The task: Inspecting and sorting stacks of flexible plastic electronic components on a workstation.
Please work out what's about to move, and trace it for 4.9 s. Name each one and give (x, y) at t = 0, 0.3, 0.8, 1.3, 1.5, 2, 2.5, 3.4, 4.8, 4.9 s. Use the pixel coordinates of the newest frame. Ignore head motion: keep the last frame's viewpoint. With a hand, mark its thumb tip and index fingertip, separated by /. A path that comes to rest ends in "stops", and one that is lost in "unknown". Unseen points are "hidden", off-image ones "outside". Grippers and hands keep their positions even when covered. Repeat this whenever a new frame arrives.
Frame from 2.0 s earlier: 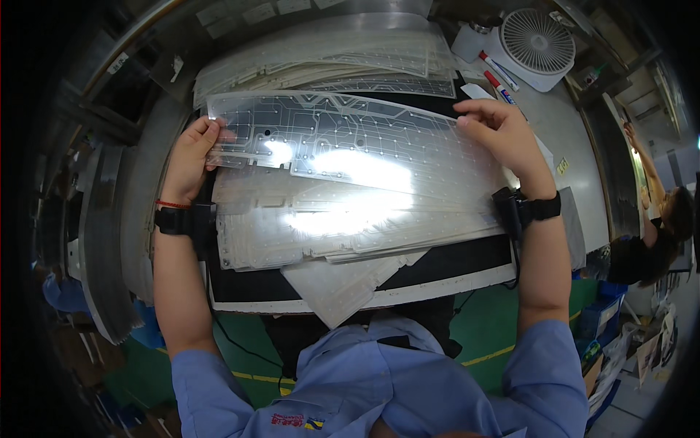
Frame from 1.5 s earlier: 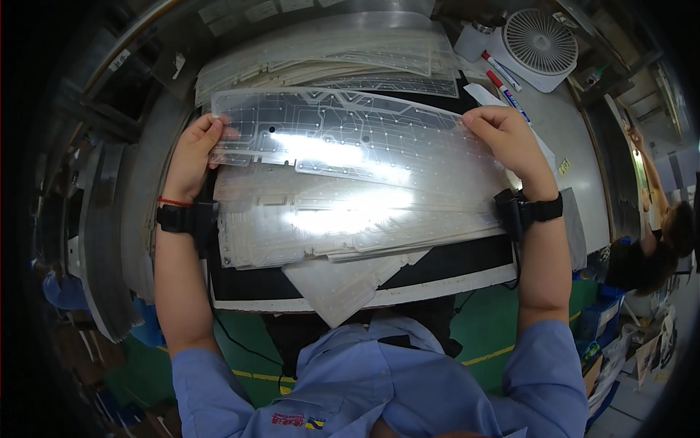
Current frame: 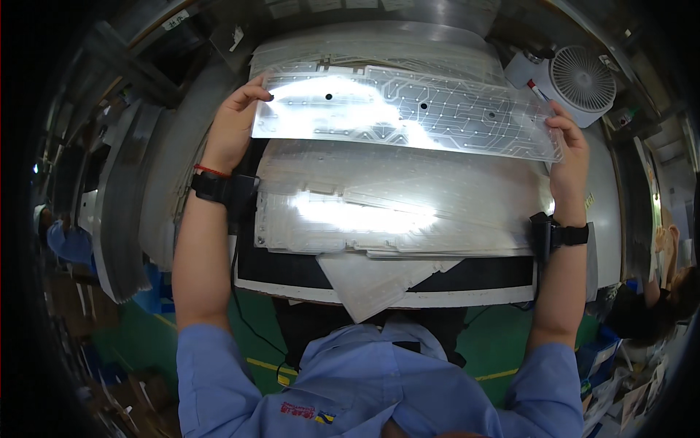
clear keyboard circuit film: (410, 109) (414, 106) (413, 108) (400, 93) (388, 60) (379, 54) (379, 54) (379, 54) hidden hidden
clear keyboard circuit film: (399, 181) (399, 181) (399, 181) (399, 181) (399, 181) (403, 160) (402, 159) (404, 102) stops
left hand: (263, 96)/(271, 93) (268, 101)/(278, 88) (269, 99)/(275, 85) (253, 87)/(266, 88) (245, 87)/(257, 83) (257, 89)/(267, 85) (277, 104)/(283, 93) (262, 91)/(273, 92) stops
right hand: (551, 126)/(547, 117) (555, 128)/(551, 119) (552, 130)/(546, 118) (541, 126)/(533, 124) (533, 132)/(525, 124) (515, 159)/(514, 149) (519, 145)/(517, 134) (538, 123)/(530, 122) (543, 120)/(534, 131) (543, 120)/(534, 131)

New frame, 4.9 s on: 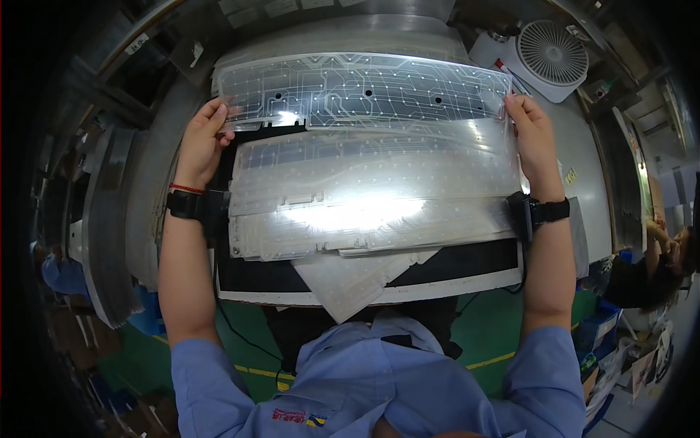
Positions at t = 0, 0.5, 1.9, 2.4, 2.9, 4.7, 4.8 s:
clear keyboard circuit film: (364, 93) (364, 93) (335, 51) (335, 51) (335, 51) hidden hidden
clear keyboard circuit film: (374, 164) (374, 164) (373, 147) (373, 135) (373, 118) (370, 93) (371, 97)
left hand: (223, 106)/(232, 99) (223, 105)/(234, 100) (227, 101)/(244, 99) (233, 103)/(246, 97) (234, 111)/(245, 110) (227, 105)/(240, 102) (228, 106)/(240, 102)

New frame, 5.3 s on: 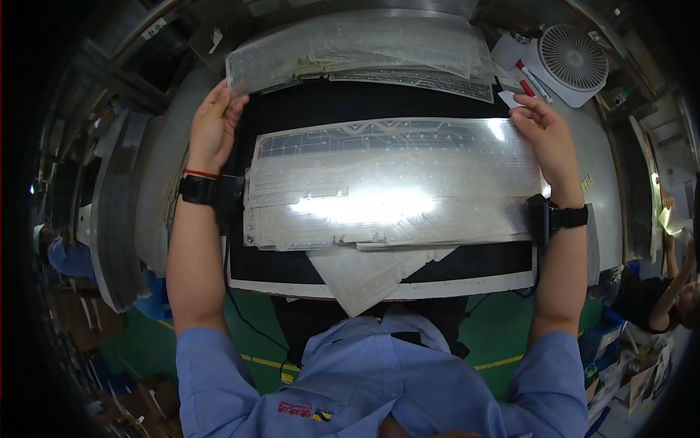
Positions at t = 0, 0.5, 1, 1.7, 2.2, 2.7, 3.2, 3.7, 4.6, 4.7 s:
clear keyboard circuit film: (355, 50) (359, 46) (337, 37) (356, 38) hidden hidden hidden hidden hidden hidden
clear keyboard circuit film: (394, 157) (395, 152) (395, 147) (401, 110) (360, 44) (360, 44) hidden hidden hidden hidden
clear keyboard circuit film: hidden hidden hidden (397, 157) (399, 155) (400, 125) (391, 106) (390, 77) stops
left hand: (225, 88)/(232, 80) (236, 90)/(244, 96) (223, 88)/(232, 84) (258, 98)/(273, 100) (227, 83)/(239, 75) (261, 103)/(277, 103) (247, 95)/(260, 96) (240, 96)/(246, 94) stops
right hand: (518, 111)/(513, 99) (520, 110)/(511, 110) (523, 107)/(514, 107) (536, 99)/(525, 96) (515, 114)/(512, 99) (528, 106)/(527, 93) (529, 104)/(524, 90) (530, 108)/(528, 101) stops

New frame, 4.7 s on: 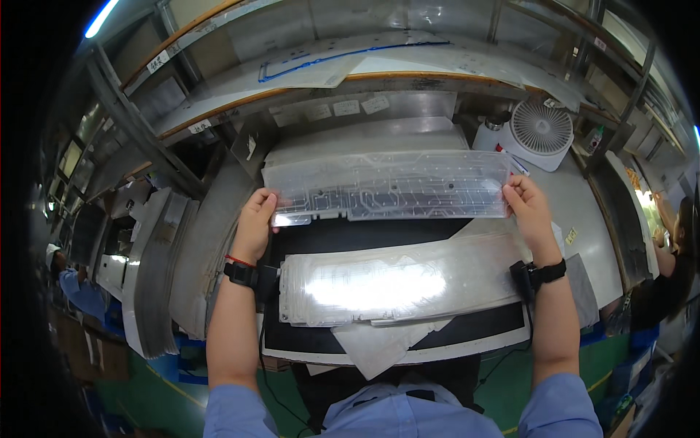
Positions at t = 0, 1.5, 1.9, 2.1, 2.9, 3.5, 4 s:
clear keyboard circuit film: (388, 187) (361, 160) (361, 160) (361, 160) (361, 160) hidden hidden
clear keyboard circuit film: (399, 278) (399, 278) (401, 265) (404, 258) (400, 219) (395, 197) (396, 197)
left hand: (273, 195)/(279, 197) (272, 193)/(281, 189) (306, 226)/(315, 219) (307, 231)/(313, 216) (300, 213)/(310, 213) (283, 201)/(291, 199) (282, 199)/(291, 199)
right hand: (507, 189)/(503, 186) (487, 252)/(502, 232) (483, 232)/(497, 223) (496, 229)/(497, 223) (498, 201)/(497, 199) (511, 181)/(502, 185) (512, 180)/(504, 185)

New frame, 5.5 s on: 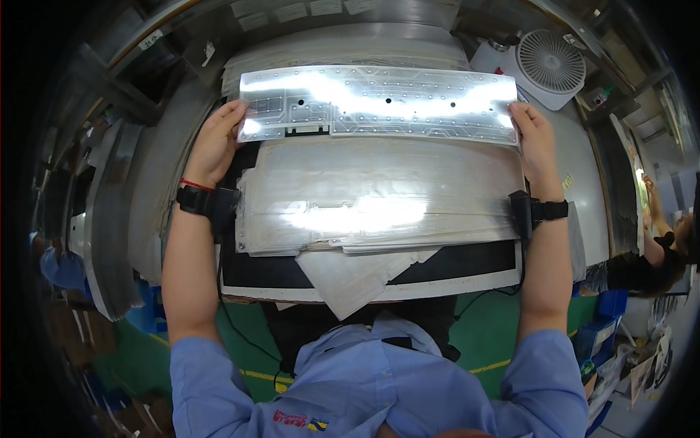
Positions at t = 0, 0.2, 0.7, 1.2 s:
clear keyboard circuit film: (381, 102) (382, 103) (381, 81) (384, 94)
right hand: (513, 105)/(504, 108) (516, 105)/(506, 107) (530, 100)/(517, 103) (530, 102)/(520, 107)

